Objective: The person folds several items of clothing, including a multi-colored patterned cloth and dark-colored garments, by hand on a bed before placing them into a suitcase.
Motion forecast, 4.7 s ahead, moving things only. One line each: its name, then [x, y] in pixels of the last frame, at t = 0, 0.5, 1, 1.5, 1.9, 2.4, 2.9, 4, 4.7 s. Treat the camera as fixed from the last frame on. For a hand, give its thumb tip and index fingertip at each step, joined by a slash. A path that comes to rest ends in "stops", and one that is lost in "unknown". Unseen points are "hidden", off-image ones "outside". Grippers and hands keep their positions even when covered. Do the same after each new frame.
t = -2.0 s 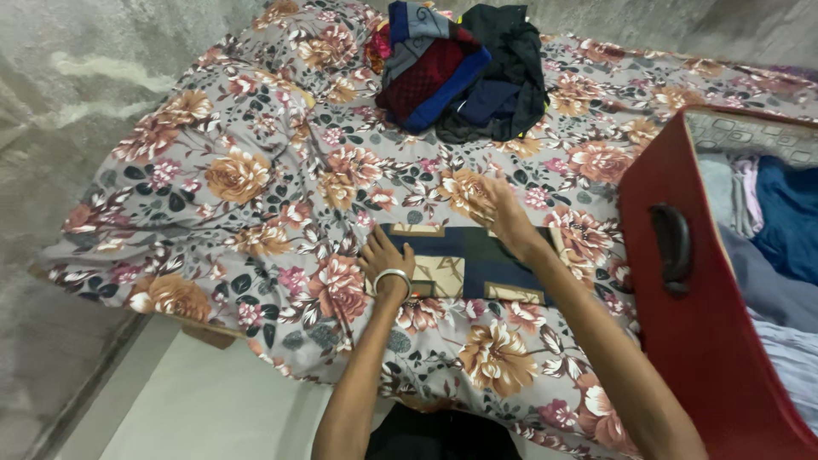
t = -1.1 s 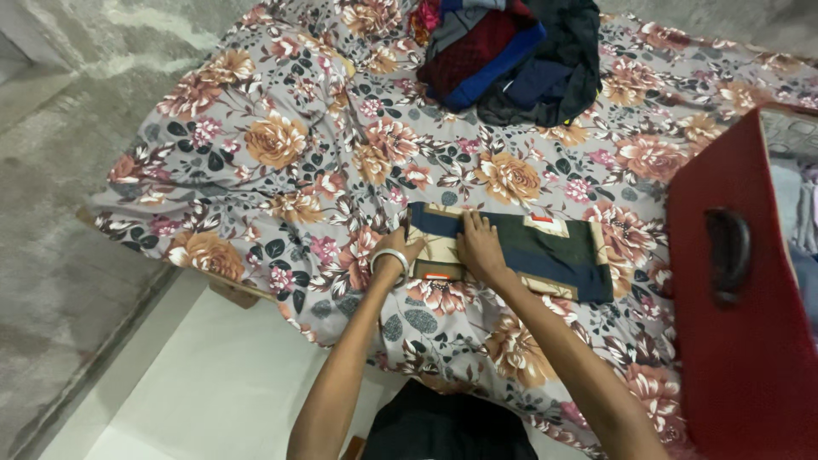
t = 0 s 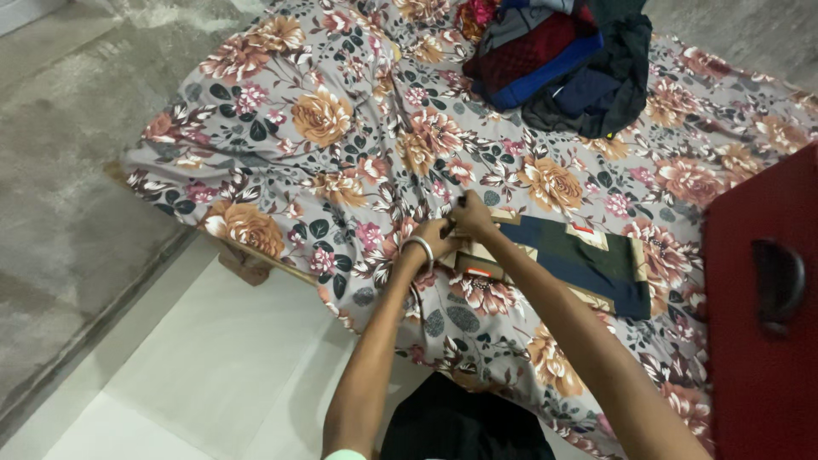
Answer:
navy, green and beige patterned cloth: [547, 259] [542, 260] [552, 262] [542, 253] [570, 254] [594, 264] [595, 270] [582, 269] [578, 266]
left hand: [461, 243]/[451, 232] [448, 240]/[431, 232] [456, 247]/[456, 224] [516, 261]/[527, 240] [576, 279]/[594, 255] [635, 333]/[644, 300] [581, 268]/[579, 241] [538, 287]/[550, 262] [532, 284]/[543, 257]
right hand: [453, 210]/[463, 200] [444, 203]/[463, 200] [469, 195]/[479, 187] [508, 199]/[514, 178] [579, 207]/[582, 187] [635, 243]/[637, 224] [613, 254]/[622, 236] [544, 222]/[551, 223] [546, 237]/[541, 209]

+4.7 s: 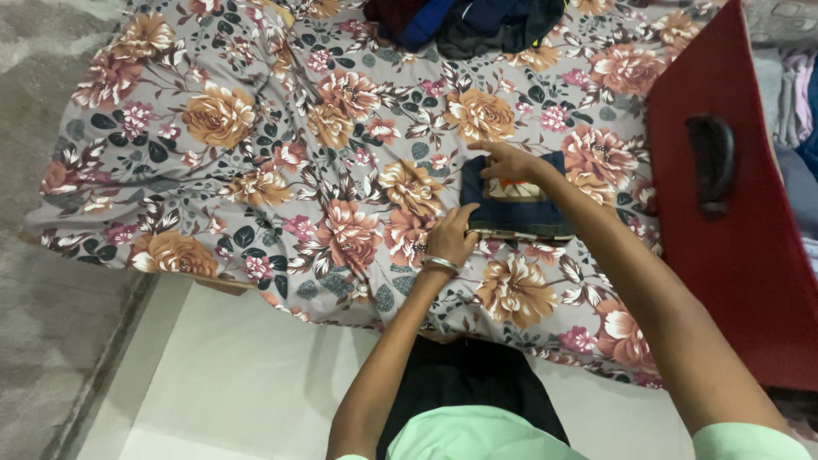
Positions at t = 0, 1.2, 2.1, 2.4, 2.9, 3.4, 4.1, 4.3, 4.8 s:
left hand: [472, 232]/[476, 202] [469, 237]/[475, 210] [473, 229]/[471, 211] [482, 213]/[483, 210] [500, 201]/[497, 170] [506, 198]/[489, 161] [511, 200]/[497, 164] stops
right hand: [482, 176]/[471, 147] [468, 169]/[460, 145] [457, 165]/[454, 154] [480, 187]/[478, 172] [503, 182]/[510, 162] [507, 178]/[521, 158] [528, 181]/[537, 161] stops

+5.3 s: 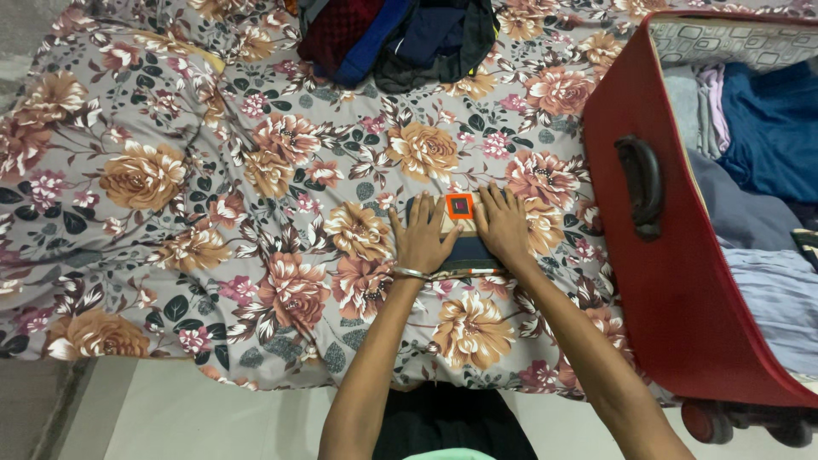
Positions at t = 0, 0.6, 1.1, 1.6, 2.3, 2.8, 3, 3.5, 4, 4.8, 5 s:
navy, green and beige patterned cloth: [463, 234] [466, 229] [465, 231] [463, 234] [471, 232] [473, 222] [475, 225] [475, 223] [471, 225] [471, 214] [478, 220]
left hand: [459, 227]/[439, 195] [455, 227]/[443, 194] [474, 238]/[450, 200] [463, 230]/[425, 198] [436, 238]/[411, 226] [449, 235]/[418, 217] [449, 233]/[421, 217] [441, 229]/[426, 223] [437, 232]/[417, 216] [469, 235]/[448, 197] [492, 247]/[475, 206]
right hand: [478, 208]/[483, 186] [461, 200]/[473, 172] [475, 214]/[483, 186] [472, 221]/[485, 191] [494, 229]/[505, 225] [494, 230]/[509, 206] [500, 233]/[512, 215] [500, 225]/[516, 217] [499, 225]/[512, 216] [495, 224]/[497, 184] [497, 231]/[489, 206]

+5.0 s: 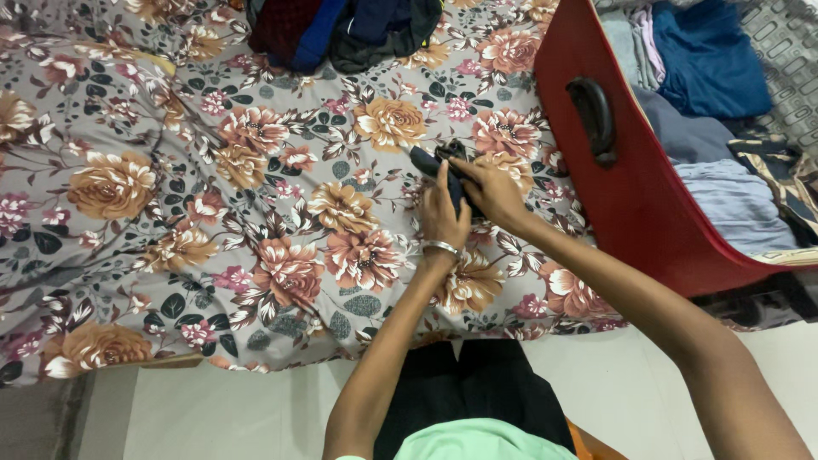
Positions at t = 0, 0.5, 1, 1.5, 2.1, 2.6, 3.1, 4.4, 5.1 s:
navy, green and beige patterned cloth: [447, 176] [445, 187] [463, 173] [592, 77] [758, 65] [772, 79] [767, 82] [785, 73] [757, 82]
left hand: [464, 200]/[442, 162] [404, 200]/[421, 183] [465, 181]/[442, 167] [603, 82]/[600, 89] [773, 39]/[747, 59] [782, 71]/[758, 73] [736, 98]/[707, 100] [763, 98]/[776, 61] [754, 109]/[734, 68]
right hand: [466, 184]/[455, 162] [447, 214]/[460, 175] [478, 187]/[479, 159] [594, 109]/[604, 75] [778, 60]/[782, 49] [791, 83]/[809, 66] outside [764, 59]/[780, 28] [748, 89]/[778, 45]

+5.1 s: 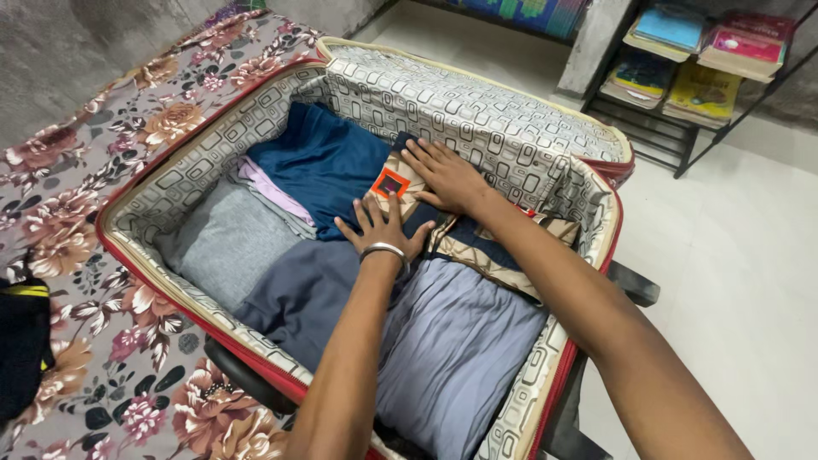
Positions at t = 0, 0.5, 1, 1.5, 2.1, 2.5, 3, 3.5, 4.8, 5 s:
navy, green and beige patterned cloth: [415, 192] [414, 200] [411, 199] [409, 201] [410, 207] [407, 213] [422, 206] [419, 224] [433, 328] [433, 328]
left hand: [431, 223]/[389, 188] [435, 234]/[383, 198] [440, 211]/[384, 176] [447, 239]/[392, 193] [444, 242]/[401, 196] [441, 241]/[401, 201] [429, 244]/[404, 222] [414, 275]/[395, 241] [319, 406]/[255, 369] [280, 437]/[228, 406]
right hand: [415, 197]/[405, 151] [416, 205]/[417, 161] [414, 206]/[405, 166] [413, 206]/[407, 166] [410, 219]/[403, 179] [413, 224]/[405, 185] [429, 209]/[425, 173] [397, 251]/[399, 239] [259, 402]/[240, 361] [235, 444]/[238, 402]

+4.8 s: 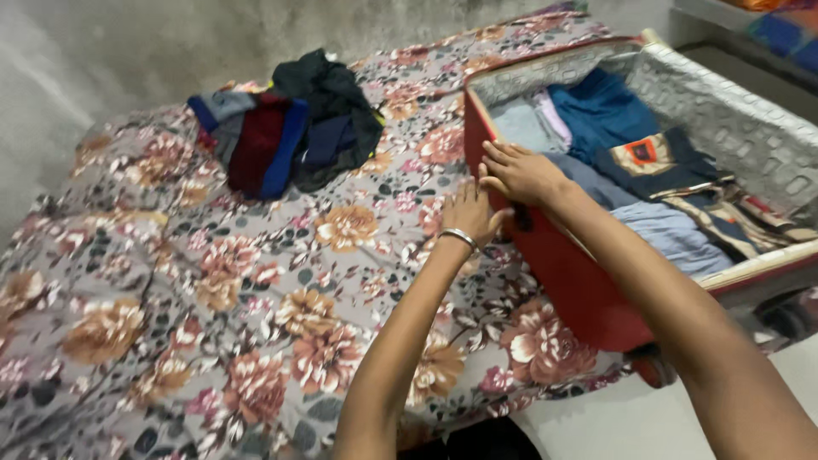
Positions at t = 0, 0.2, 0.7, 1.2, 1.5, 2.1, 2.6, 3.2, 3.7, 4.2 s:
maroon, blue and grey patchwork cloth: [256, 141] [256, 141] [256, 141] [256, 141] [256, 141] [256, 141] [256, 141] [251, 158] [248, 180] [259, 184]
left hand: [510, 215]/[482, 176] [467, 235]/[447, 200] [376, 281]/[346, 254] [332, 281]/[319, 264] [327, 277]/[308, 252] [300, 235]/[293, 231] [281, 191]/[263, 173] [266, 184]/[262, 178] [272, 250]/[260, 240] [324, 266]/[305, 267]
right hand: [484, 185]/[482, 160] [453, 208]/[462, 191] [379, 278]/[377, 254] [334, 284]/[333, 256] [334, 274]/[329, 247] [310, 222]/[308, 202] [297, 204]/[300, 181] [296, 203]/[298, 180] [314, 214]/[315, 197] [350, 261]/[349, 236]

